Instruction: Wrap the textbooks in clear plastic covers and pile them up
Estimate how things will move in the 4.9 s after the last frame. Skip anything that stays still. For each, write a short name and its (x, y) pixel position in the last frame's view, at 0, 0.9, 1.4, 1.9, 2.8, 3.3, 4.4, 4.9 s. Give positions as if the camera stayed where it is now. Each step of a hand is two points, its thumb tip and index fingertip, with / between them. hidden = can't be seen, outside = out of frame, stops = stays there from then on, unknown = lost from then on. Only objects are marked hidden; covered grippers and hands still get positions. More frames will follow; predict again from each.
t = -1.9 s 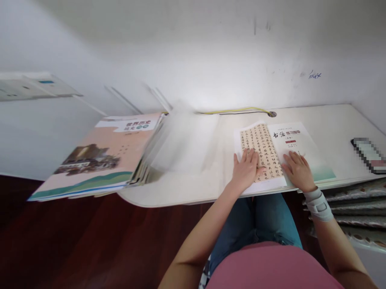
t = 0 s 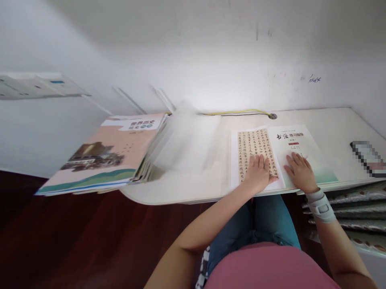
white and teal calligraphy textbook in clear cover: (276, 158) (274, 160) (276, 156) (267, 159) (266, 158) (267, 159) (261, 158) (261, 158)
left hand: (278, 176)/(267, 158) (220, 169)/(218, 156) (257, 165)/(246, 134) (239, 145)/(230, 133) (256, 140)/(250, 131) (251, 145)/(249, 137) (239, 135)/(239, 126) (236, 136)/(234, 136)
right hand: (286, 166)/(288, 156) (263, 196)/(270, 171) (289, 175)/(285, 178) (295, 148)/(297, 139) (287, 132)/(282, 128) (266, 147)/(267, 139) (264, 138)/(263, 134) (283, 134)/(282, 138)

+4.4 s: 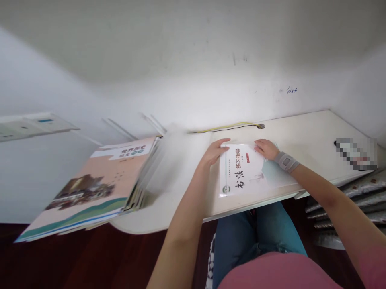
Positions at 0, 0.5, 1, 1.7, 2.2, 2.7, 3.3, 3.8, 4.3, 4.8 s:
white and teal calligraphy textbook in clear cover: (253, 168) (253, 167) (255, 168) (257, 169) (258, 167) (289, 137) (299, 125) stops
clear plastic book cover: hidden hidden hidden hidden hidden hidden hidden (197, 159) (184, 168) (194, 162)
left hand: (230, 148)/(230, 140) (228, 149)/(226, 150) (227, 152)/(224, 153) (245, 154)/(243, 147) (237, 189)/(232, 172) (281, 151)/(270, 142) (292, 135)/(283, 130) (227, 152)/(224, 145) (204, 176)/(199, 181) (212, 157)/(213, 155)
right hand: (255, 148)/(254, 144) (272, 142)/(272, 145) (275, 141)/(279, 146) (263, 150)/(262, 144) (273, 146)/(275, 139) (280, 179)/(278, 166) (275, 179)/(271, 172) (278, 180)/(273, 174) (276, 182)/(273, 176) (254, 191)/(259, 170)

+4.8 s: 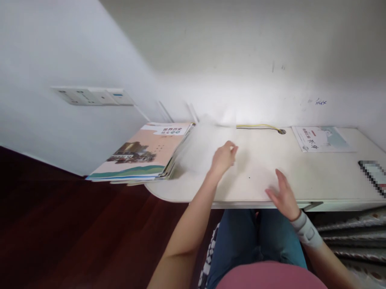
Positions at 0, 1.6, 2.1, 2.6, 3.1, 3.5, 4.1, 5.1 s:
peach-pink world history textbook: (142, 150) (145, 150) (138, 156) (204, 151) (257, 147) (256, 163) (246, 166) (239, 164)
clear plastic book cover: (220, 150) (257, 164) stops
left hand: (237, 149)/(237, 148) (162, 154)/(161, 153) (170, 160)/(169, 166) unknown
right hand: (268, 189)/(277, 170) (296, 188)/(293, 182) (291, 190)/(289, 184) (290, 189)/(287, 184) (291, 188)/(287, 183) (291, 188)/(287, 183) (285, 184)/(284, 181) (256, 177)/(261, 164)

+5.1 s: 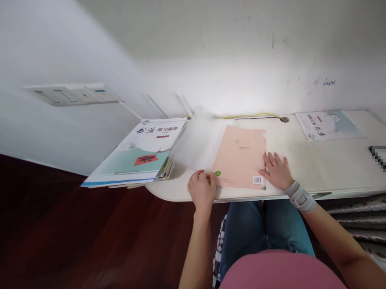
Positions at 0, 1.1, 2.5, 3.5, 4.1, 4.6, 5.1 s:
peach-pink world history textbook: (241, 157) (232, 158) (247, 157) stops
clear plastic book cover: (253, 161) (253, 161) (273, 157) (277, 157) (276, 157) (275, 158) (274, 159)
left hand: (212, 175)/(209, 179) (205, 183)/(203, 179) (282, 178)/(284, 167) (294, 180)/(290, 167) (293, 174)/(293, 165) (283, 175)/(278, 157) (287, 176)/(282, 158)
right hand: (260, 170)/(264, 156) (251, 185)/(253, 167) (293, 188)/(295, 171) (296, 187)/(302, 167) (297, 184)/(297, 170) (301, 175)/(301, 160) (299, 176)/(299, 161)

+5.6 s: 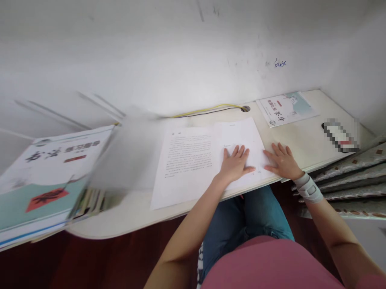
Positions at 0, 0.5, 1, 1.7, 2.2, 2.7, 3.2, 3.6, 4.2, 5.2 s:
peach-pink world history textbook: (213, 161) (214, 160) (213, 161) (219, 162) (215, 164) (213, 164) (213, 163) (214, 164) (216, 163) (221, 164)
clear plastic book cover: (236, 157) (237, 156) (228, 160) stops
left hand: (255, 169)/(249, 151) (253, 169)/(249, 152) (177, 165)/(167, 156) (164, 170)/(158, 161) (152, 181)/(158, 176) (171, 174)/(162, 166) (164, 176)/(156, 167) (167, 177)/(159, 167) stops
right hand: (266, 167)/(264, 151) (268, 165)/(267, 151) (250, 178)/(247, 166) (249, 178)/(250, 164) (249, 176)/(250, 164) (234, 176)/(240, 160) (237, 174)/(245, 158) (222, 178)/(225, 156) (223, 175)/(231, 153) (220, 184)/(224, 164)

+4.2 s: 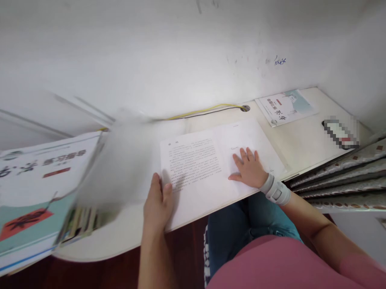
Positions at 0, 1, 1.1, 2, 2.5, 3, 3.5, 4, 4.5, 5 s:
peach-pink world history textbook: (220, 166) (225, 166) (225, 166) (229, 165) (230, 163) (250, 149) (253, 156) (251, 157) (253, 157) (251, 153)
clear plastic book cover: (235, 161) (235, 161) (235, 161) (235, 161) (235, 161) (235, 161) (235, 161) (235, 161) (235, 161) (224, 166)
left hand: (170, 184)/(157, 175) (171, 185)/(160, 175) (171, 185)/(160, 175) (172, 183)/(169, 178) (178, 190)/(175, 201) (254, 133)/(248, 144) (233, 175)/(227, 166) (237, 177)/(229, 166) (241, 177)/(232, 166) (214, 178)/(204, 165)
right hand: (229, 178)/(234, 155) (227, 188)/(229, 166) unknown

